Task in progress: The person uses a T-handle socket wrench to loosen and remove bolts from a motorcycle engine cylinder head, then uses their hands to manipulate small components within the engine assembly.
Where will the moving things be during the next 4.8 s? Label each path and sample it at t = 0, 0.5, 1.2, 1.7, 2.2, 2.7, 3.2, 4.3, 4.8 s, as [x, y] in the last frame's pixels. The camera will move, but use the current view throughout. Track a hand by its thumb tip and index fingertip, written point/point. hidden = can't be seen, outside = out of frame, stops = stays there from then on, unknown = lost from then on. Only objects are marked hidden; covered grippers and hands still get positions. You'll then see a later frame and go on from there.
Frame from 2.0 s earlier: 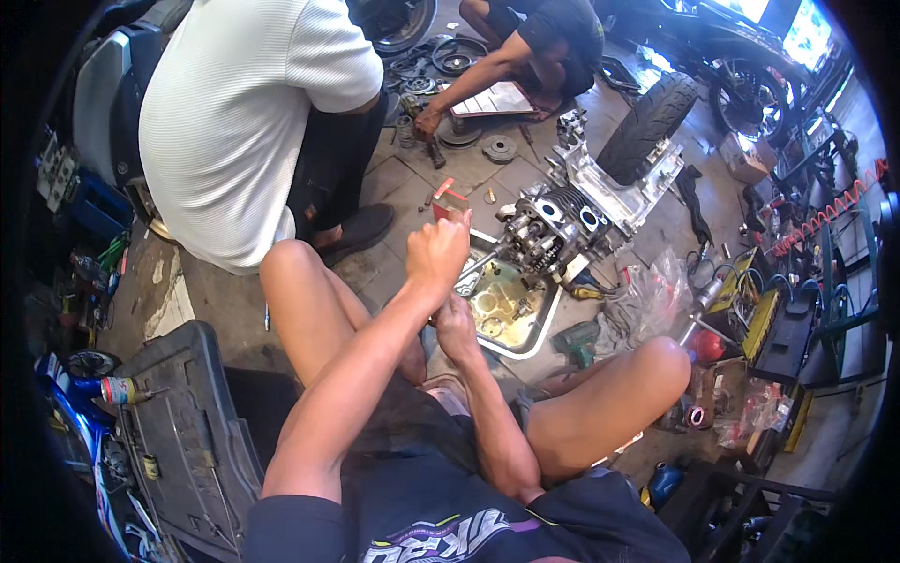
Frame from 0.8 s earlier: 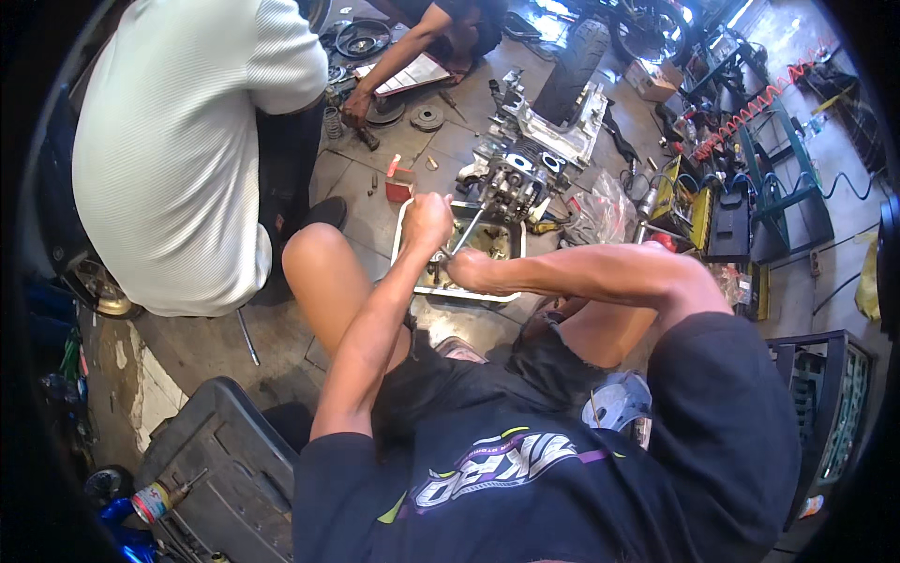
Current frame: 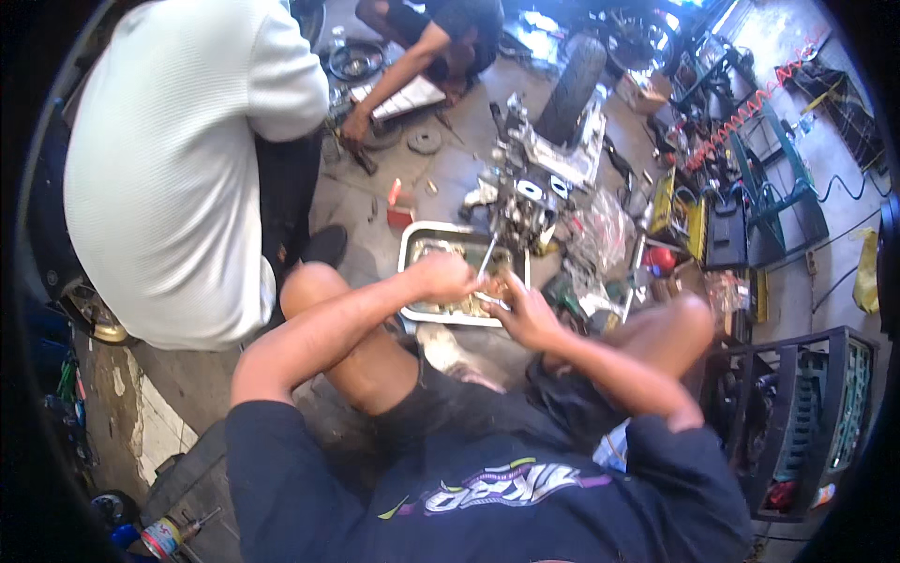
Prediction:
T-handle socket wrench: [485, 263] [479, 262] [472, 269] [472, 277] [479, 263] [477, 271] [479, 270] [479, 274] [495, 244]
left hand: [486, 278]/[456, 285] [476, 270]/[450, 289] [452, 269]/[440, 290] [456, 274]/[446, 304] [463, 268]/[449, 299] [472, 296]/[454, 308] [478, 297]/[463, 305] [472, 274]/[472, 295] [425, 267]/[451, 267]
right hand: [483, 303]/[493, 283] [479, 303]/[476, 303] [445, 300]/[451, 298] [443, 307]/[455, 306] [461, 307]/[462, 301] [495, 314]/[490, 322] [480, 300]/[495, 312] [396, 295]/[406, 299] [450, 252]/[460, 245]

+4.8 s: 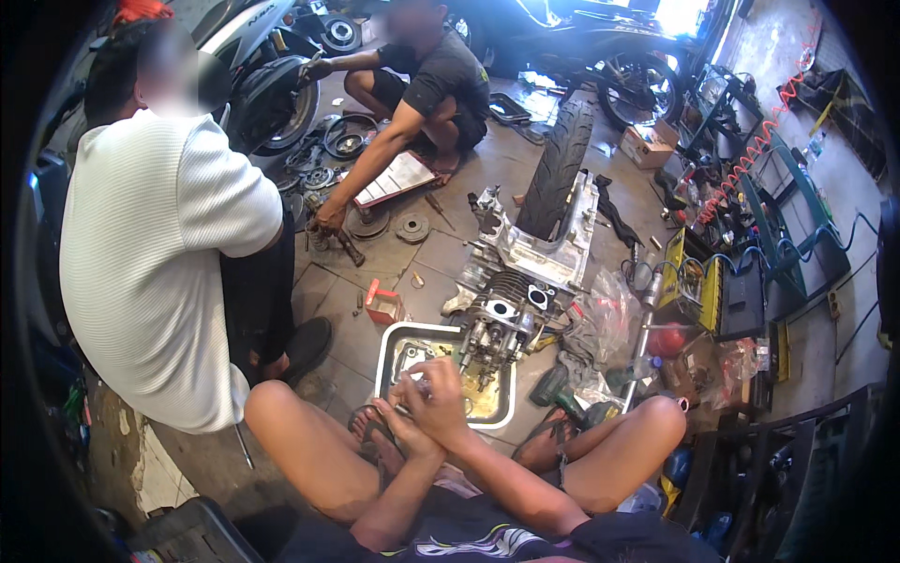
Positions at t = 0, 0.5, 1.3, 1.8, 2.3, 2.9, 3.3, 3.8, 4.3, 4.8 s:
T-handle socket wrench: [458, 370] [450, 397] [455, 386] [461, 389] [452, 397] [449, 398] [456, 396] [446, 406] [482, 412] [496, 401]
left hand: [385, 393]/[411, 394] [396, 389]/[408, 389] [423, 412]/[421, 417] [460, 436]/[454, 422] [445, 433]/[440, 419] [417, 414]/[424, 415] [450, 439]/[455, 442] [414, 432]/[415, 425] [441, 436]/[448, 434] [460, 418]/[465, 417]
right hand: [409, 380]/[419, 373] [439, 432]/[444, 445] [431, 420]/[442, 411] [415, 421]/[411, 410] [447, 427]/[477, 406] [449, 417]/[443, 419] [446, 413]/[448, 418] [436, 428]/[448, 434] [467, 448]/[484, 437] [483, 431]/[493, 425]

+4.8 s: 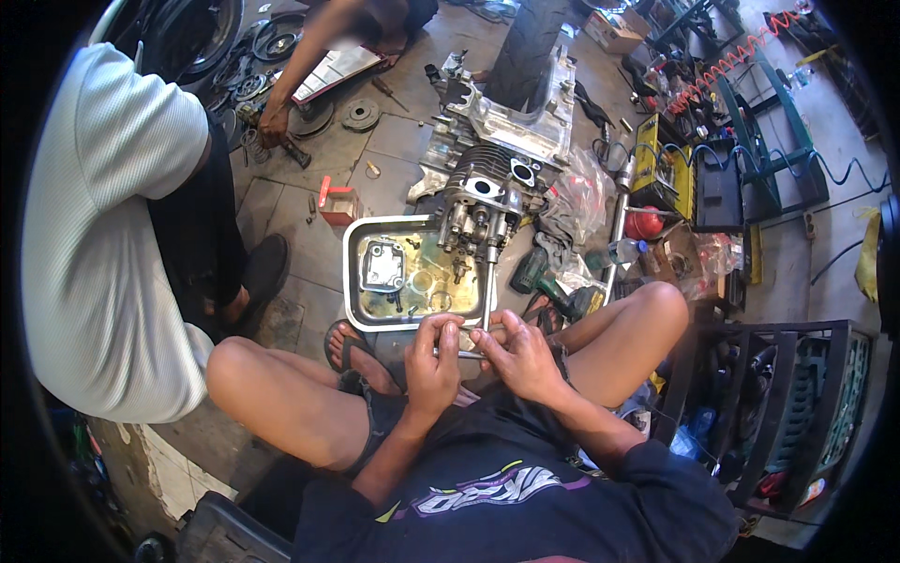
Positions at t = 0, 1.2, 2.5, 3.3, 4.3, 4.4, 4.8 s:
T-handle socket wrench: [488, 298] [458, 295] [480, 308] [486, 307] [495, 307] [498, 306] [508, 301]
left hand: [451, 326]/[456, 323] [444, 347]/[426, 332] [459, 371]/[440, 362] [486, 364]/[468, 362] [495, 390]/[484, 371] [500, 390]/[489, 372] [515, 387]/[513, 375]
right hand: [478, 337]/[487, 327] [479, 329]/[470, 322] [564, 385]/[543, 376] [516, 371]/[542, 369] [471, 376]/[487, 369] [466, 383]/[471, 370] [436, 379]/[447, 367]

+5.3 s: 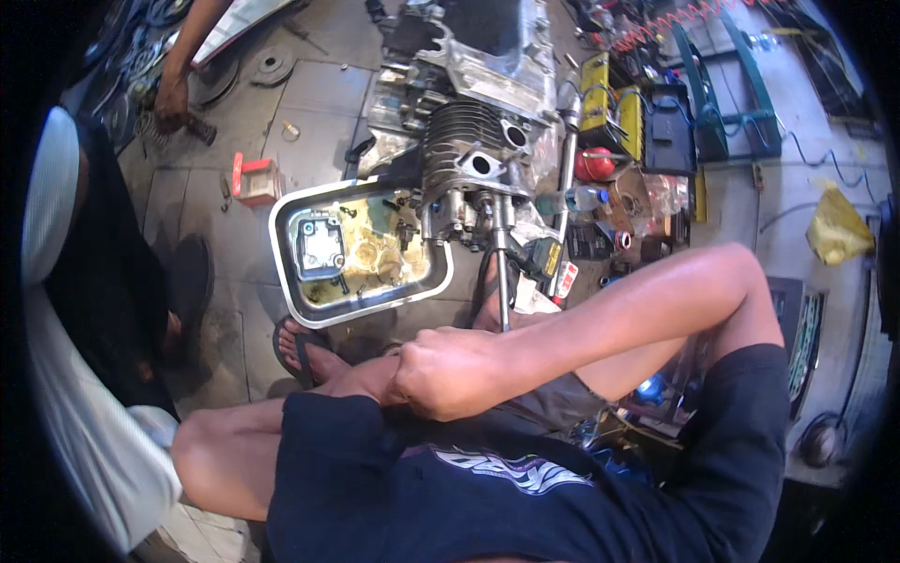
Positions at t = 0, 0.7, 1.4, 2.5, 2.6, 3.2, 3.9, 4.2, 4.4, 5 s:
T-handle socket wrench: [503, 293] [548, 338] [552, 363] [523, 321] [529, 321] [554, 351] [542, 345] [502, 353] [473, 316] [446, 306]
left hand: [511, 393]/[513, 361] [521, 361]/[485, 294] [492, 362]/[453, 351] [558, 309]/[559, 298] [561, 311]/[560, 299] [377, 308]/[372, 309] [429, 245]/[417, 241] [428, 240]/[415, 248] [426, 242]/[410, 246] [426, 240]/[416, 253]
right hand: [417, 397]/[415, 391] [513, 357]/[505, 350] [494, 353]/[507, 354] [465, 363]/[457, 348] [472, 362]/[460, 345] [500, 332]/[483, 320] [498, 328]/[476, 324] [484, 348]/[466, 342] [459, 308]/[449, 301] [434, 294]/[426, 292]

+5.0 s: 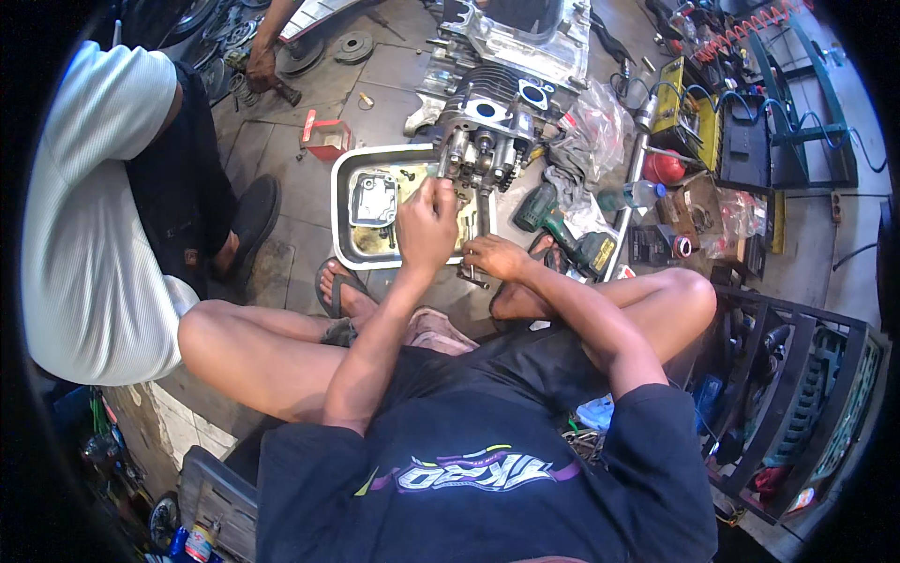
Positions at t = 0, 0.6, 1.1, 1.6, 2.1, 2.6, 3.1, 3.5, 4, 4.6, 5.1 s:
T-handle socket wrench: [474, 267] [477, 248] [486, 232] [474, 256] stops
right hand: [476, 265]/[470, 262] [490, 248]/[478, 243] [481, 246]/[483, 244] [503, 198]/[481, 205] [493, 202]/[473, 208] [492, 190]/[473, 202] [490, 193]/[472, 198] [492, 192]/[471, 200] [487, 198]/[471, 202] [498, 196]/[473, 199] [497, 195]/[479, 202]

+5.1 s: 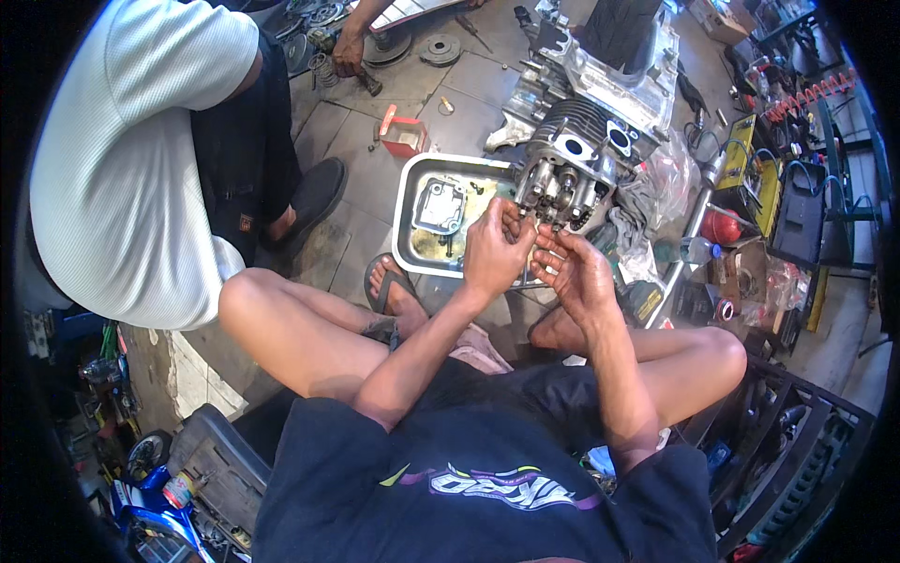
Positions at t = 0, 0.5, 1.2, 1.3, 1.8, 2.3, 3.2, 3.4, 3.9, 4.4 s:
small metal nut: [550, 270] [552, 270] [545, 268] [547, 267] [543, 268] [547, 269] [556, 251] hidden hidden hidden
left hand: [531, 217]/[516, 219] [514, 206]/[517, 225] [495, 205]/[513, 210] [498, 204]/[515, 209] [513, 202]/[519, 203] [511, 202]/[520, 205] [503, 201]/[518, 205] [500, 203]/[516, 208] [520, 230]/[538, 222] [529, 227]/[542, 230]

